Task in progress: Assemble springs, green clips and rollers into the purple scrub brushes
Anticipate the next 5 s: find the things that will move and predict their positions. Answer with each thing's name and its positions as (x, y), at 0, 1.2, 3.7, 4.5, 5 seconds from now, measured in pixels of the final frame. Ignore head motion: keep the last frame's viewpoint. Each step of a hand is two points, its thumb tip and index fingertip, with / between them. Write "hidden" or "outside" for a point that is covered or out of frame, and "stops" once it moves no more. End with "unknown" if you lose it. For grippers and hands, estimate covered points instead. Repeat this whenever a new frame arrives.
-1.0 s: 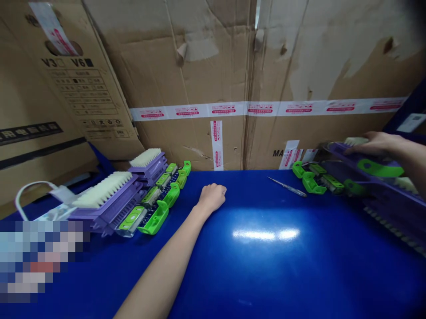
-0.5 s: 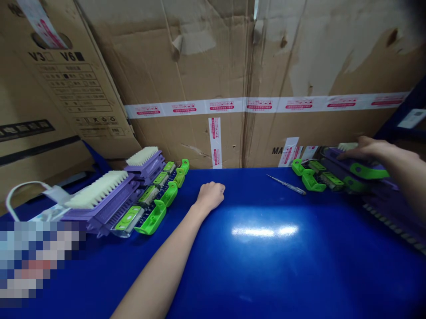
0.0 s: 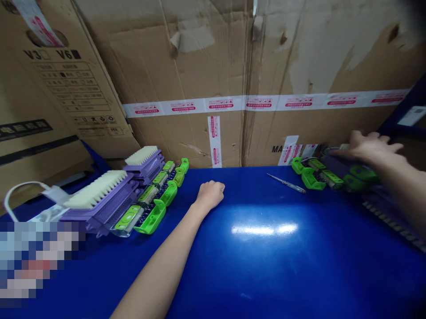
purple scrub brush: outside outside (341, 161) (253, 182) (255, 190)
left hand: (216, 192)/(220, 197) (217, 192)/(220, 197) (217, 193)/(220, 197) (219, 182)/(224, 181) (250, 206)/(248, 181)

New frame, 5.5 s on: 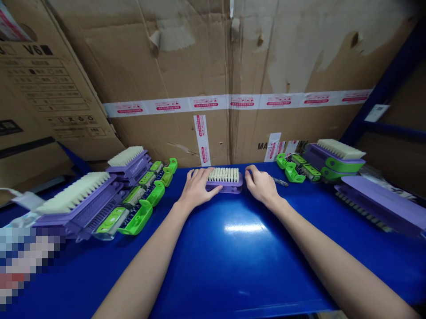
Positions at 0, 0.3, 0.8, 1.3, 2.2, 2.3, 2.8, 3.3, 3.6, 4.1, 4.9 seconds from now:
curved green clip: (294, 175) (294, 175) (294, 175) (294, 175) (294, 175) (294, 175) (294, 175) (289, 167) (290, 168) (283, 156) (256, 175)
left hand: (220, 187)/(215, 169) (222, 185)/(207, 164) (222, 185)/(205, 169) (224, 185)/(208, 169) stops
right hand: (246, 173)/(245, 171) (247, 179)/(247, 177) (246, 178)/(243, 168) (244, 181)/(239, 163) (243, 183)/(237, 164) (243, 183)/(237, 164) (260, 168)/(258, 161) (287, 172)/(292, 171) (289, 176)/(293, 172) (281, 163)/(288, 155) (262, 161)/(258, 161)

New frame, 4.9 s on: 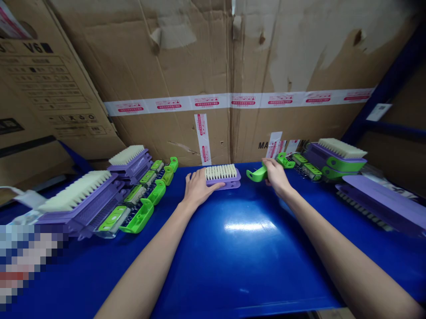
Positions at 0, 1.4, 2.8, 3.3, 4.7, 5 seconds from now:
curved green clip: (257, 174) (245, 193) (242, 193) (240, 186) (233, 179) (233, 179)
left hand: (224, 183)/(211, 170) (227, 189)/(217, 165) (236, 195)/(233, 165) (228, 191)/(230, 165) (226, 188)/(226, 169) (224, 188)/(228, 168)
right hand: (262, 160)/(259, 160) (244, 168)/(239, 172) (243, 169)/(238, 168) (241, 169)/(237, 166) (237, 170)/(236, 160) (235, 172)/(235, 163)

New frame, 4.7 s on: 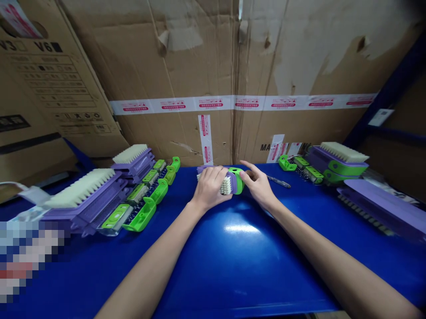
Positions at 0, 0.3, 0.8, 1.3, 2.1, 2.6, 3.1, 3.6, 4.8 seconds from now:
purple scrub brush: (219, 182) (219, 181) (219, 182) (221, 181) (224, 179) (222, 178) (221, 173) stops
curved green clip: (236, 180) (236, 180) (236, 180) (237, 178) (239, 191) (235, 188) (229, 187) (219, 186) hidden
left hand: (228, 189)/(229, 170) (226, 189)/(231, 169) (228, 187)/(231, 172) (228, 189)/(227, 168) (233, 192)/(224, 169) (230, 187)/(222, 171) (219, 179)/(222, 169) (230, 185)/(218, 171) (220, 185)/(221, 169)
right hand: (240, 171)/(239, 161) (238, 173)/(237, 164) (236, 174)/(236, 166) (238, 173)/(238, 165) (243, 171)/(244, 166) (236, 184)/(239, 163) (237, 177)/(239, 165) (237, 184)/(229, 170) (268, 169)/(264, 158)

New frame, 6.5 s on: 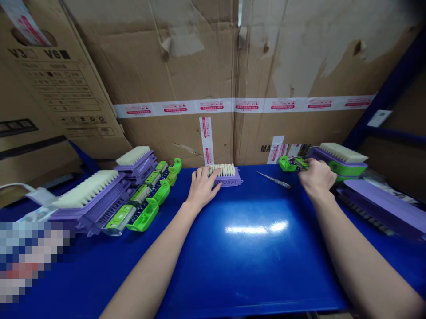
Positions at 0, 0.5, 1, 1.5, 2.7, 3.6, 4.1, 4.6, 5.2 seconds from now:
metal coil spring: (302, 165) (300, 160) (300, 158) (254, 163) (258, 174) stops
white roller in clear case: (313, 177) (313, 177) (313, 177) (313, 177) (309, 173) (295, 161) (288, 166) (282, 172) (275, 174)
flat green plate: (314, 173) (314, 173) (314, 173) (314, 173) (310, 170) (296, 156) (288, 162) (283, 167) (276, 170)
left hand: (220, 182)/(219, 170) (220, 182)/(219, 170) (220, 182)/(219, 170) (219, 180)/(217, 168) (217, 184)/(213, 185) stops
right hand: (305, 170)/(304, 162) (308, 164)/(306, 156) (310, 160)/(306, 153) (263, 167)/(255, 163) (310, 175)/(311, 170) (303, 162)/(299, 158) (292, 169)/(289, 162) (284, 172)/(283, 165) (279, 172)/(280, 166)

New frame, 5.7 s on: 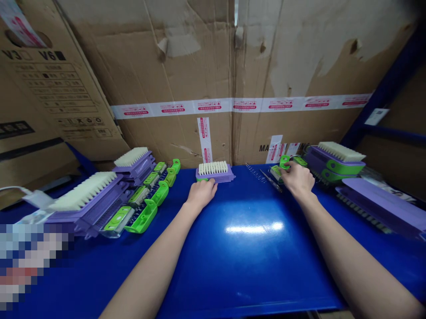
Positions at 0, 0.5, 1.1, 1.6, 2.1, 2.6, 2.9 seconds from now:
metal coil spring: (256, 174) (256, 174) (256, 174) (256, 174) (256, 174) (245, 173) (244, 172)
flat green plate: (278, 170) (280, 168) (281, 165) (245, 175) (238, 187) (238, 187) (235, 194)
left hand: (215, 184)/(212, 186) (216, 184)/(212, 186) (215, 185)/(211, 186) (216, 184)/(212, 185) (219, 185)/(215, 183) (238, 198)/(237, 189) (238, 198)/(234, 193)
right hand: (280, 169)/(284, 165) (282, 169)/(288, 165) (283, 165)/(283, 161) (247, 176)/(244, 172) (248, 176)/(248, 171) (258, 181)/(254, 171) (255, 183)/(254, 178)

